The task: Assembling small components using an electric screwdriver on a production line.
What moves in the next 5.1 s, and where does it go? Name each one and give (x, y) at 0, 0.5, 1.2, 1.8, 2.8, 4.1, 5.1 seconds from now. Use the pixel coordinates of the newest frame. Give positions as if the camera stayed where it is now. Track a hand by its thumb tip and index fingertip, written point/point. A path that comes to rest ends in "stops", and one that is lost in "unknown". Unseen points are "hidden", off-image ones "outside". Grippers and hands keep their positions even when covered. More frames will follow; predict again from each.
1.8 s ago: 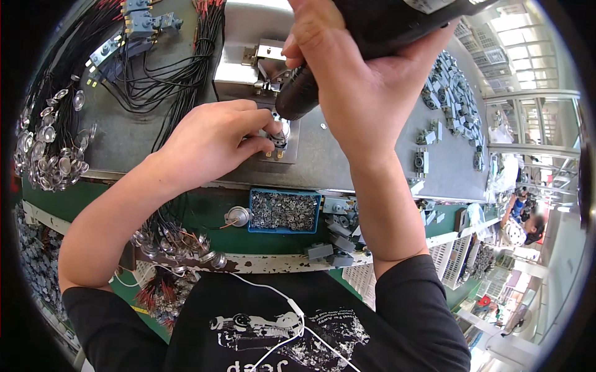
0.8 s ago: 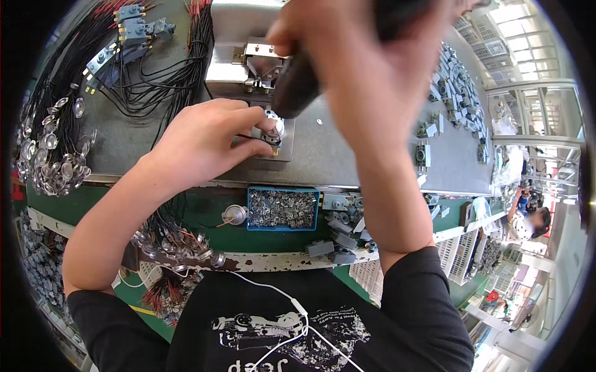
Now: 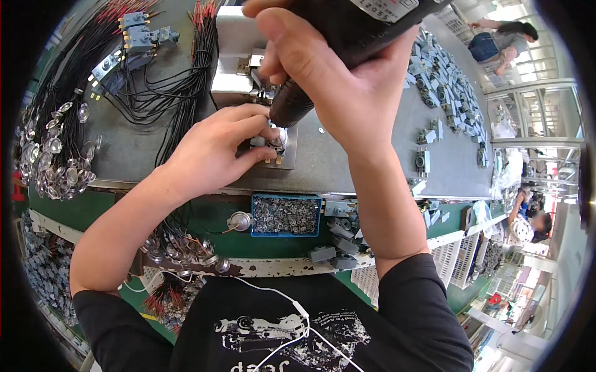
black electric screwdriver: (349, 42) (335, 36) (358, 51) (387, 75) outside (382, 78) (418, 63)
gray switch assembly with metal disc and black lead: (276, 142) (276, 142) (276, 142) (276, 142) (276, 142) (276, 142) (271, 167)
left hand: (267, 153)/(266, 136) (271, 153)/(269, 137) (270, 155)/(269, 131) (275, 225)/(274, 222) (281, 202)/(286, 197) (275, 154)/(274, 126) (264, 178)/(281, 156)
right hand: (268, 21)/(283, 5) outside (254, 15)/outside (418, 34)/(446, 10) outside (260, 66)/(281, 41) (372, 41)/(415, 22)

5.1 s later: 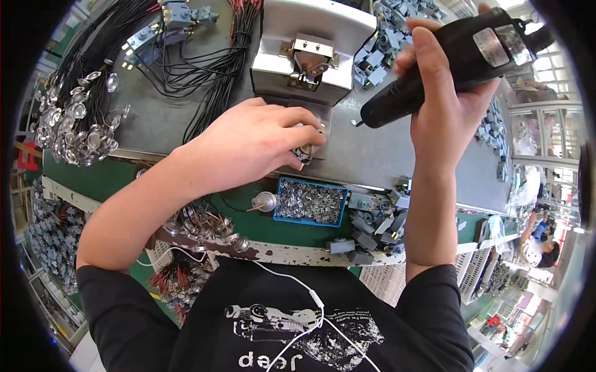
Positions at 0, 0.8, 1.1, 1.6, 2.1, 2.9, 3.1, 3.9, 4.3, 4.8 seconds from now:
black electric screwdriver: (452, 63) (456, 23) stops
metal disc capsule with black lead: hidden (241, 210) (292, 215) (315, 171) (339, 123) (331, 140) (321, 140) (291, 166) (284, 170) (287, 170)
gray switch housing: hidden hidden hidden hidden hidden hidden hidden (377, 91) (378, 132) (312, 124)
left hand: (293, 162)/(313, 141) (196, 169)/(200, 172) (179, 161)/(181, 167) (258, 148)/(279, 129) (282, 137)/(285, 124) (281, 136)/(297, 130) (280, 144)/(296, 142) (269, 185)/(290, 172) (263, 187)/(280, 176) (264, 184)/(284, 175)
right hand: (411, 39)/(449, 26) (214, 174)/(215, 176) (256, 144)/(255, 144) (304, 168)/(294, 140) (330, 133)/(330, 106) (320, 154)/(322, 119) (322, 142)/(309, 120) (375, 103)/(382, 81) (364, 147)/(377, 115) (302, 144)/(312, 100)

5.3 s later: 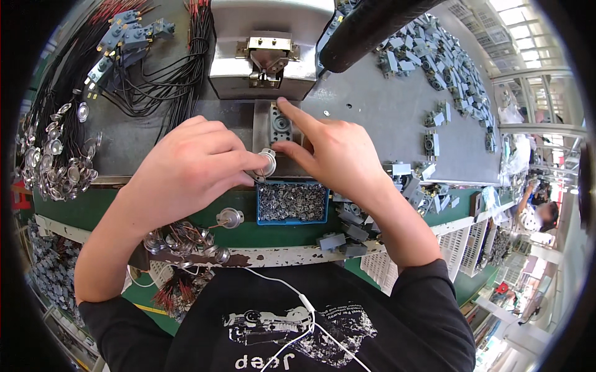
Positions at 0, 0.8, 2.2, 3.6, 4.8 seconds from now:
black electric screwdriver: (377, 20) (354, 30) (375, 14) (385, 45) outside
metal disc capsule with black lead: (265, 164) (280, 124) stops
left hand: (240, 187)/(258, 167) (264, 138)/(266, 127) (264, 140)/(272, 127) (278, 205)/(281, 200) (287, 205)/(293, 198)
right hand: (275, 149)/(280, 101) outside outside (351, 9)/outside outside

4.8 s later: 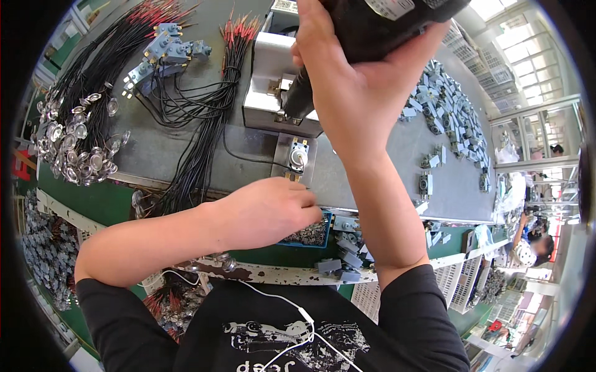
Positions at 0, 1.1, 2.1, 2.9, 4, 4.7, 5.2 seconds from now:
black electric screwdriver: (359, 33) (429, 113) (408, 109) (395, 78) stops
gray switch housing: (298, 158) (298, 158) (298, 169) (164, 40) hidden hidden hidden
gray switch housing: (426, 184) hidden hidden (411, 167) (299, 161) (298, 156) (298, 155)
metal disc capsule with black lead: hidden hidden hidden hidden (271, 223) (278, 225) (323, 180)
left hand: (297, 225)/(302, 220) (290, 172)/(296, 149) (288, 180)/(303, 155) (157, 37)/(162, 14) (232, 156)/(228, 142) (241, 162)/(235, 147) (248, 178)/(266, 173)
right hand: (294, 18)/outside (375, 96)/(381, 79) (337, 75)/(342, 67) (415, 166)/(418, 140) (302, 180)/(299, 141) (298, 176)/(305, 150) (310, 187)/(298, 170)

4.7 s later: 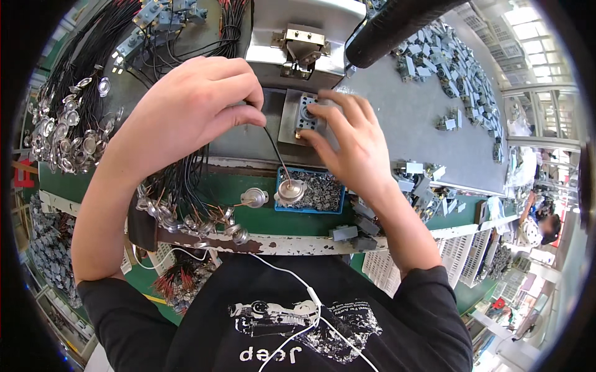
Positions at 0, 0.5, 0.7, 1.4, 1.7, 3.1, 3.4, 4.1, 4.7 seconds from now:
black electric screwdriver: (400, 20) (400, 20) (400, 20) (400, 20) (400, 20) (401, 30) (445, 35) outside (406, 15)
metal disc capsule with black lead: (291, 191) (339, 139) (356, 121) (335, 149) (336, 142) (305, 111) stops
left hand: (246, 123)/(239, 107) (254, 142)/(275, 135) (282, 132)/(296, 116) (287, 147)/(298, 138) (277, 139)/(300, 137) (289, 126)/(291, 113) (293, 128)/(294, 111) stops
right hand: (309, 137)/(316, 108) (323, 148)/(309, 131) (335, 138)/(337, 100) (329, 158)/(317, 131) (329, 154)/(317, 125) outside outside unknown

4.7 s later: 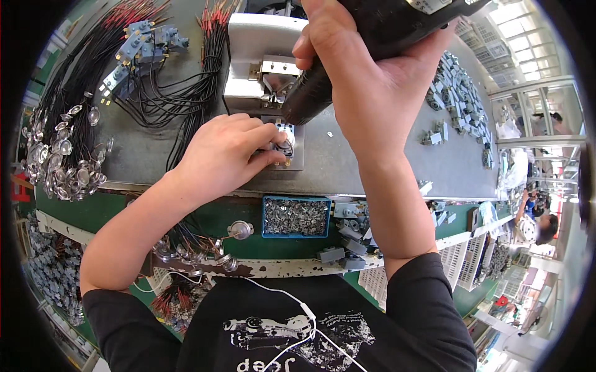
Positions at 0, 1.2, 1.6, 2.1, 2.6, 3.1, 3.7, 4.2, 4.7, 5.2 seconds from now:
black electric screwdriver: (377, 37) (378, 76) (415, 64) (350, 2) (434, 51) (447, 94) (358, 60) (369, 67) (382, 76) (399, 59)
gray switch housing: (431, 139) (431, 139) (431, 139) (431, 139) (431, 139) (431, 139) (431, 139) (431, 139) (431, 139) (417, 134)
left hand: (274, 161)/(274, 140) (282, 169)/(282, 159) (280, 230)/(280, 228) (288, 233)/(288, 227) (279, 177)/(284, 172) (279, 158)/(275, 147) (274, 155)/(277, 125) (280, 158)/(279, 128) (280, 159)/(281, 130) (257, 157)/(271, 132)
right hand: (295, 8)/outside (277, 37)/outside (312, 0)/outside outside (310, 37)/outside (308, 85)/(390, 27) (269, 65)/(319, 12) (265, 76)/(284, 43) (259, 111)/(255, 81) (413, 71)/(480, 53)

